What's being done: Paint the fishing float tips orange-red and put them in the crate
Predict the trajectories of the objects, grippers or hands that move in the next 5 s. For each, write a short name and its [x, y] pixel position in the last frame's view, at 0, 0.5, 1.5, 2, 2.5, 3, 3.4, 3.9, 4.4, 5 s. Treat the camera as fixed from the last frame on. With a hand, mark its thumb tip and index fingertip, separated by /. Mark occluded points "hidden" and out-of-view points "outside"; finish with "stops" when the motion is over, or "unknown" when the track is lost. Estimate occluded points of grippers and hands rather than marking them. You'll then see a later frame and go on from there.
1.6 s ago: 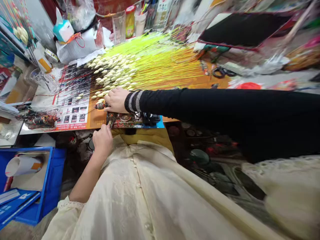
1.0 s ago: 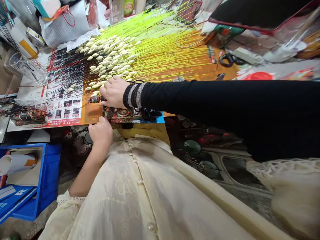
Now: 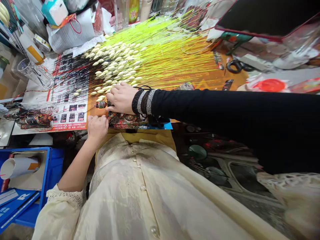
small metal scraper blade: [109, 118] [110, 116] [111, 119] [111, 123] [110, 123] [113, 122] [132, 132] [107, 127] [109, 118] [110, 121]
left hand: [109, 117]/[105, 122] [110, 117]/[105, 122] [111, 121]/[107, 127] [113, 126]/[111, 132] [110, 128]/[110, 131] [113, 127]/[112, 130] [126, 134]/[126, 138] [106, 133]/[107, 135] [110, 125]/[108, 129] [110, 126]/[109, 130]

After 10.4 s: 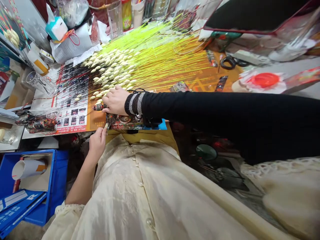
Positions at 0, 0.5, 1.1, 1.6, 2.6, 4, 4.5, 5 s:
small metal scraper blade: [106, 127] [109, 122] [109, 122] [110, 124] [106, 126] [110, 124] [125, 136] [100, 129]
left hand: [105, 129]/[106, 135] [108, 125]/[108, 130] [108, 125]/[108, 131] [109, 126]/[110, 133] [104, 127]/[105, 134] [110, 126]/[111, 133] [116, 132]/[117, 140] [100, 135]/[102, 136]

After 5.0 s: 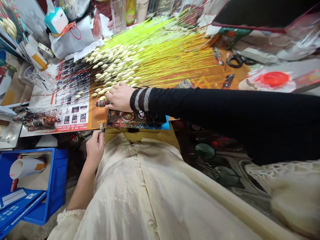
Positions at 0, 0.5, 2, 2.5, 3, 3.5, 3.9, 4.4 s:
small metal scraper blade: [102, 128] [110, 124] [114, 123] [116, 121] [112, 121] stops
left hand: [102, 134]/[104, 135] [110, 132]/[112, 124] [114, 133]/[115, 124] [113, 132]/[113, 123] [109, 125]/[107, 130] [110, 124]/[107, 128] stops
right hand: [105, 108]/[110, 98] [109, 120]/[108, 100] [119, 118]/[110, 101] [119, 118]/[110, 100] [104, 105]/[107, 103] stops

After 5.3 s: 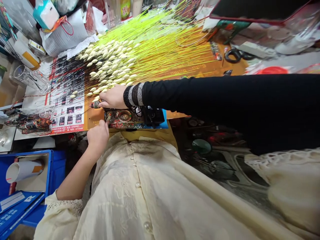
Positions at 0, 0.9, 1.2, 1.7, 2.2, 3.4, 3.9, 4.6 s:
small metal scraper blade: [107, 119] [107, 123] [103, 131] [107, 121] [107, 121] [101, 119] [106, 120] [111, 126]
left hand: [107, 123]/[102, 127] [106, 126]/[103, 129] [100, 135]/[102, 141] [106, 123]/[102, 127] [106, 122]/[103, 127] [99, 124]/[101, 129] [105, 124]/[106, 129] [109, 129]/[112, 135]

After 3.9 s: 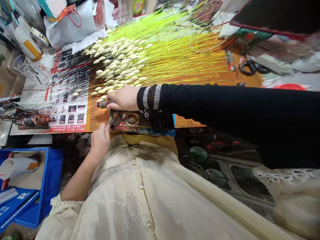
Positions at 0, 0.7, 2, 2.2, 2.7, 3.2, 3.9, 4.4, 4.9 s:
small metal scraper blade: [109, 122] [115, 128] [110, 128] [110, 122] [110, 120] [111, 120] [113, 126] [110, 120] [111, 123]
left hand: [108, 126]/[109, 131] [112, 132]/[114, 138] [110, 133]/[109, 140] [109, 126]/[110, 133] [110, 124]/[111, 129] [111, 124]/[109, 129] [113, 131]/[114, 138] [110, 124]/[109, 129] [111, 129]/[111, 135]

